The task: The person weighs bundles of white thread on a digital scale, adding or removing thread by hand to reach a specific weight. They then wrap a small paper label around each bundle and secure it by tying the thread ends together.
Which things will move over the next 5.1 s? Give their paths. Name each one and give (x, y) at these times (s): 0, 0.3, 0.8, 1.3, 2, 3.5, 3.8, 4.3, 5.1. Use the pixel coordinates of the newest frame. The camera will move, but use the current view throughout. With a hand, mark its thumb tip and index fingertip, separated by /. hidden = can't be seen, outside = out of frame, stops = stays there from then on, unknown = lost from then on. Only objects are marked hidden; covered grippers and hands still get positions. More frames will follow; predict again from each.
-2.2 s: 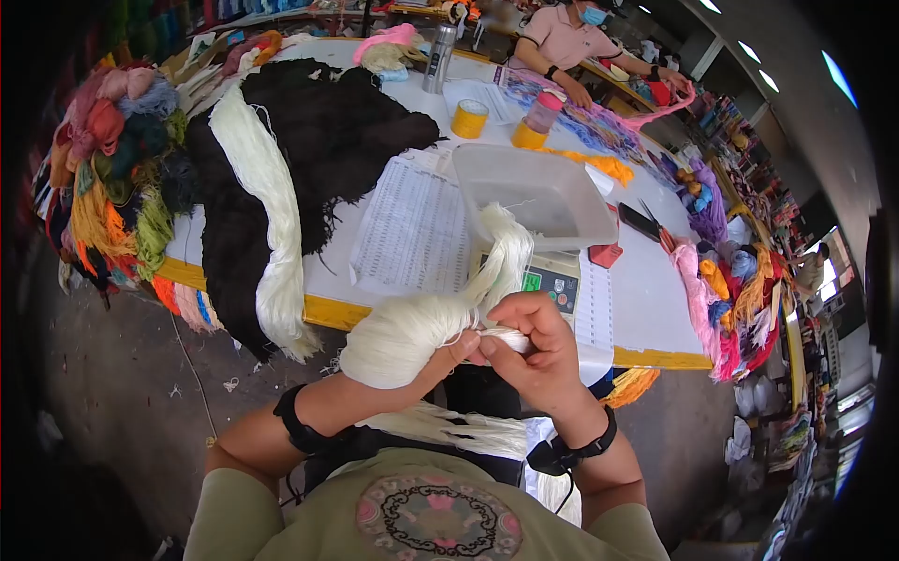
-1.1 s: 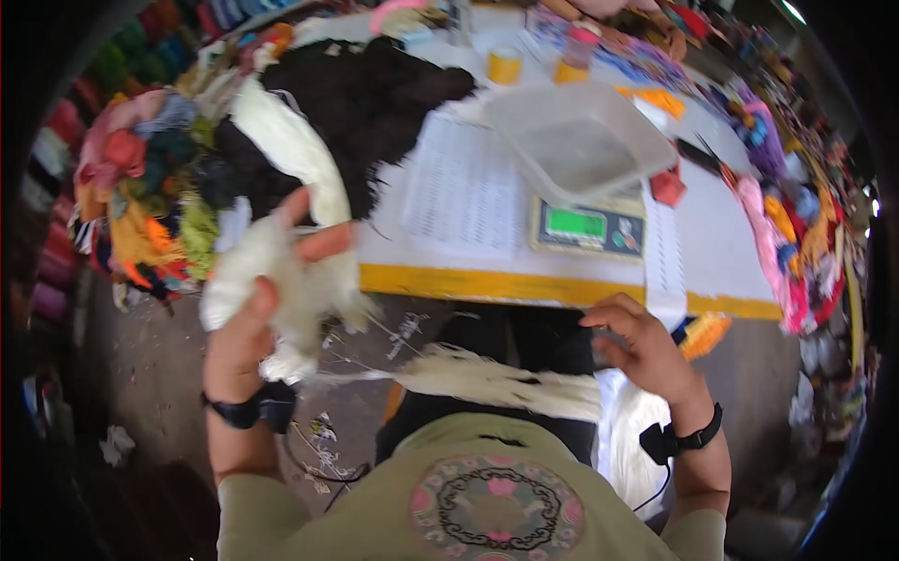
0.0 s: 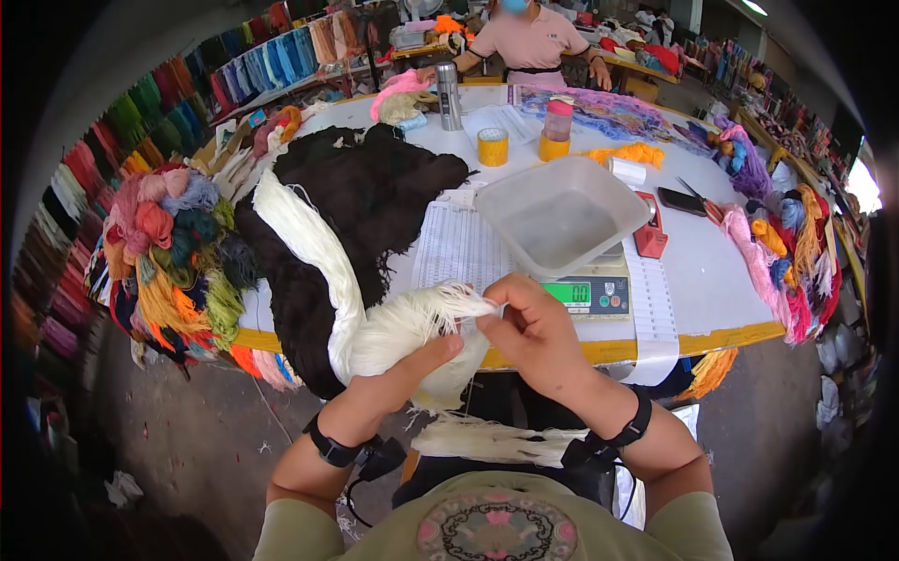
large white thread hank: (405, 328) (412, 331) (299, 386) (301, 373) (397, 357) (277, 389) (253, 372) (229, 388) (343, 340)
small white thread bundle: hidden hidden hidden hidden (472, 291) (611, 369) (660, 408) (701, 423) (669, 95)
left hand: (458, 340)/(465, 297) (452, 343)/(475, 311) (338, 419)/(336, 386) (338, 400)/(336, 374) (388, 314)/(442, 314) (192, 329)/(198, 339) (176, 316)/(178, 322) (155, 335)/(156, 339) (400, 294)/(401, 298)
right hand: (479, 324)/(486, 317) (469, 340)/(468, 349) (611, 373)/(614, 392) (645, 341)/(651, 358) (463, 301)/(442, 297) (741, 330)/(732, 343) (780, 368)/(772, 379) (782, 389)/(776, 402) unknown

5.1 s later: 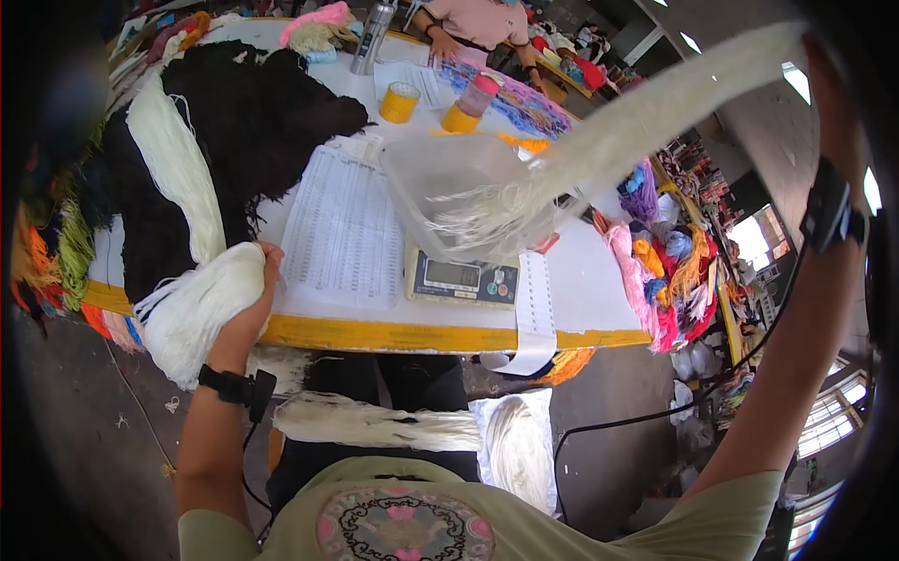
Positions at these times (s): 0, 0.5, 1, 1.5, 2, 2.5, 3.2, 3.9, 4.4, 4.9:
large white thread hank: (204, 309) (197, 307) (202, 305) (192, 327) (406, 394) (341, 365) (367, 346) (79, 332) (329, 388) (369, 385)
small white thread bundle: (639, 123) (460, 203) (461, 211) (495, 224) (525, 374) (442, 333) (479, 313) (539, 403) (475, 403) (480, 392)
left hand: (275, 253)/(275, 258) (277, 258)/(275, 260) (279, 258)/(277, 260) (266, 282)/(263, 268) (498, 401)/(505, 390) (431, 348)/(440, 318) (424, 354)/(454, 315) unknown

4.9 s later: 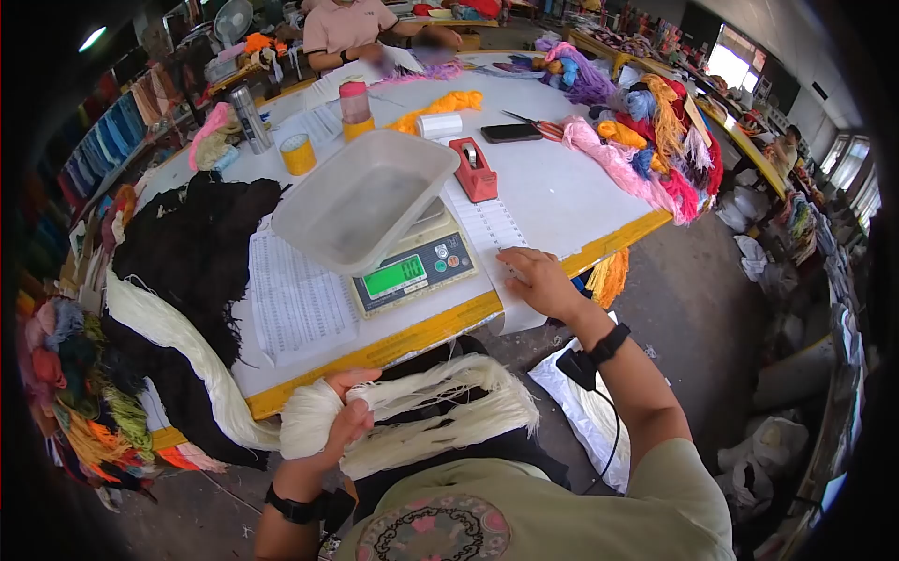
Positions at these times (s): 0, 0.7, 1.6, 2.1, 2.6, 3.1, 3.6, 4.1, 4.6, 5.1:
large white thread hank: (310, 418) (330, 417) (336, 412) (338, 415) (331, 412) (308, 422) (314, 439) (310, 412) (308, 420) (170, 462)
small white thread bundle: (435, 381) (452, 388) (450, 386) (448, 386) (438, 389) (375, 410) (370, 403) (386, 397) (376, 393) (363, 447)
small paper label: hidden hidden hidden hidden (535, 298) (361, 387) (358, 395) (373, 411) (356, 393) (162, 494)
left hand: (362, 401)/(371, 378) (385, 399)/(397, 385) (390, 397)/(401, 387) (391, 398)/(402, 386) (383, 398)/(372, 351) (357, 405)/(345, 347) (365, 401)/(360, 391) (366, 402)/(375, 421) (357, 390)/(359, 386) (146, 476)/(166, 469)
right hand: (511, 283)/(504, 261) (513, 304)/(513, 295) (504, 301)/(507, 293) (506, 296)/(510, 294) (523, 290)/(526, 284) (379, 399)/(370, 378) (371, 387)/(364, 364) (388, 405)/(379, 398) (387, 403)/(374, 377) (574, 353)/(569, 351)

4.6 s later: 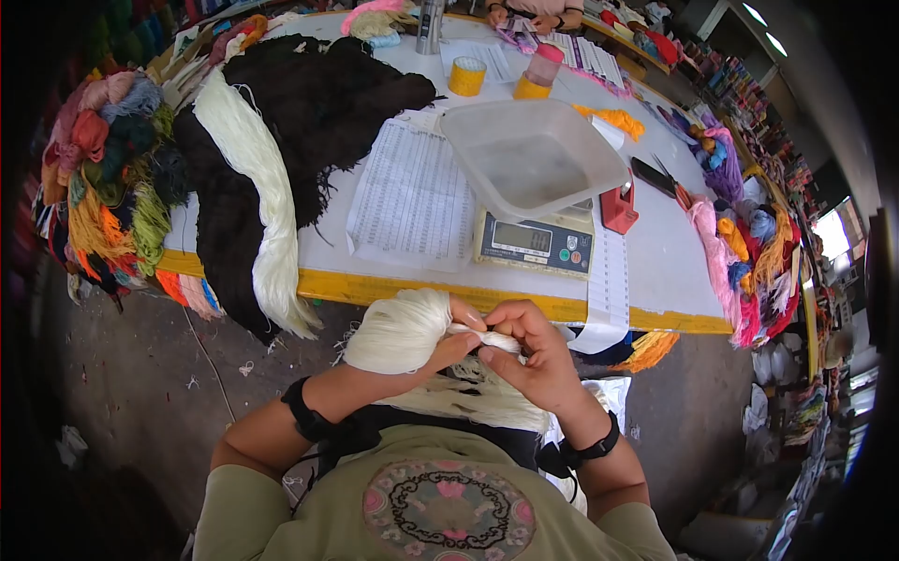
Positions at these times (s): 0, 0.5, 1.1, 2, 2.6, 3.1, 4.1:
large white thread hank: (398, 332) (188, 297) (283, 296) (346, 279) (365, 282) (128, 282) (259, 256)
small white thread bundle: (494, 342) (440, 387) (434, 401) hidden hidden hidden hidden
small white thread bundle: hidden hidden hidden hidden (464, 270) (531, 344) (641, 119)
small paper label: (464, 330) (156, 330) hidden hidden hidden hidden hidden
left hand: (474, 329)/(475, 326) (148, 302)/(177, 303) (287, 375)/(404, 196) (446, 300)/(452, 260) (435, 315)/(460, 285) (51, 213)/(64, 181) (339, 217)/(338, 222)
right hand: (483, 355)/(488, 324) (627, 396)/(620, 391) (363, 343)/(364, 298) (448, 282)/(443, 283) (475, 278)/(448, 270) (660, 327)/(655, 338) unknown

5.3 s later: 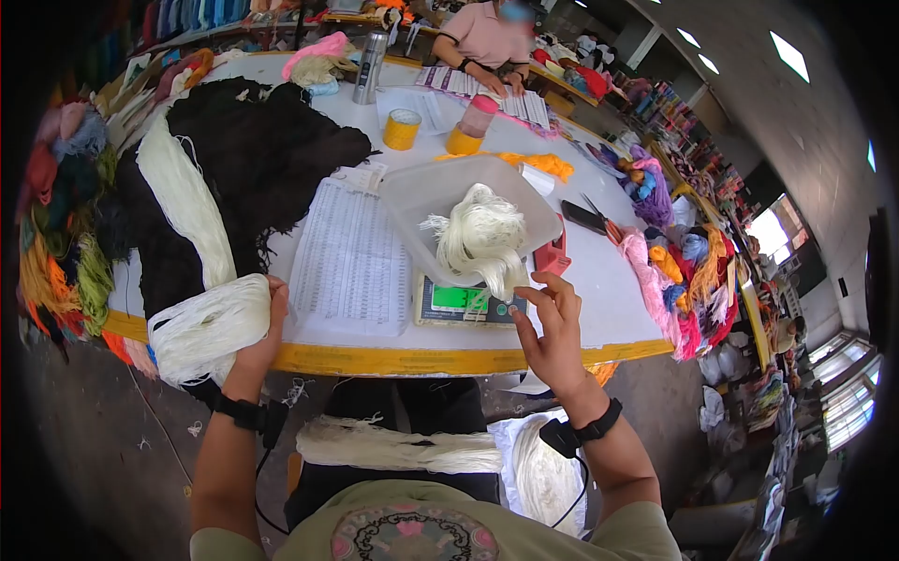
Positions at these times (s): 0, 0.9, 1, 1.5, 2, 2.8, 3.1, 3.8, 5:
large white thread hank: (208, 327) (198, 336) (199, 346) (399, 394) (380, 388) (334, 374) (295, 381) (372, 398) (372, 411)
small white thread bundle: (480, 238) (547, 253) (617, 284) (478, 364) (474, 366) (497, 401) (517, 409) (492, 415) (467, 436)
left hand: (283, 291)/(282, 290) (272, 302)/(274, 306) (268, 316)/(272, 319) (468, 392)/(466, 339) (433, 369)/(442, 349) (351, 360)/(363, 365) (269, 355)/(307, 260) (423, 405)/(431, 385) (430, 427)/(434, 381)
right hand: (521, 316)/(521, 292) (684, 320)/(673, 319) (747, 362)/(739, 360) (440, 382)/(433, 369) (442, 383)/(433, 377) (486, 418)/(477, 422) (537, 393)/(546, 394) (561, 367)/(567, 357) (450, 417)/(442, 397)

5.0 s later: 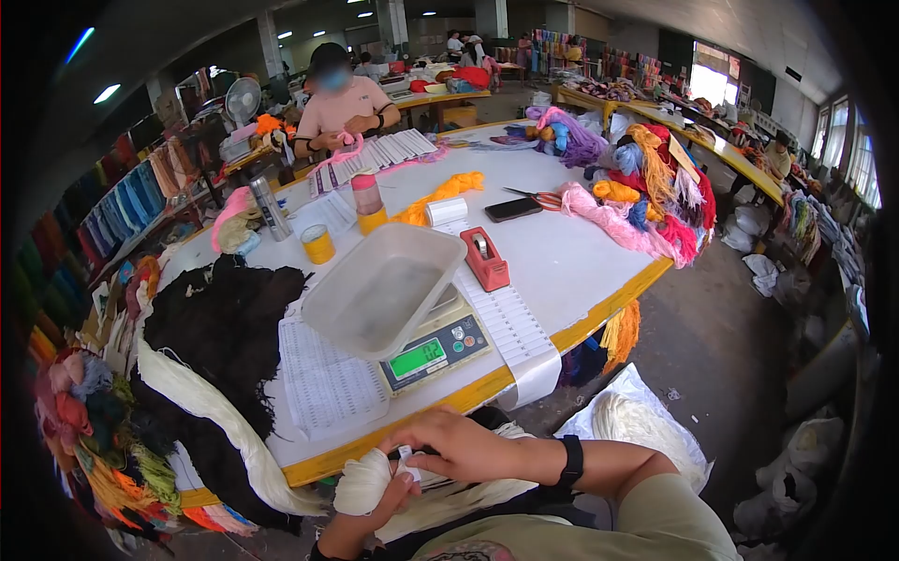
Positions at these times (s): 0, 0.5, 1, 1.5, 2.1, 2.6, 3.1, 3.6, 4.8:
large white thread hank: (362, 482) (361, 498) (358, 479) (349, 480) (333, 477) (195, 510) (254, 490) (313, 462) (321, 460)
small white thread bundle: (435, 474) (437, 478) (419, 467) (405, 456) (398, 460) (371, 496) (382, 500) hidden hidden
small paper label: (407, 464) (396, 458) (409, 483) (394, 460) (376, 459) (208, 541) hidden hidden hidden
left hand: (412, 478)/(406, 440) (405, 471)/(395, 445) (402, 478)/(401, 482) (391, 467)/(399, 473) (374, 460)/(374, 455) (194, 514)/(209, 517) (242, 487)/(296, 446) (277, 454)/(331, 431) (356, 460)/(353, 435)
right hand: (416, 464)/(399, 452) (406, 466)/(395, 445) (415, 483)/(405, 470) (405, 465)/(406, 449) (430, 460)/(422, 441) (577, 418)/(573, 411) (378, 476)/(359, 456) (355, 451)/(346, 440) (362, 461)/(350, 447)

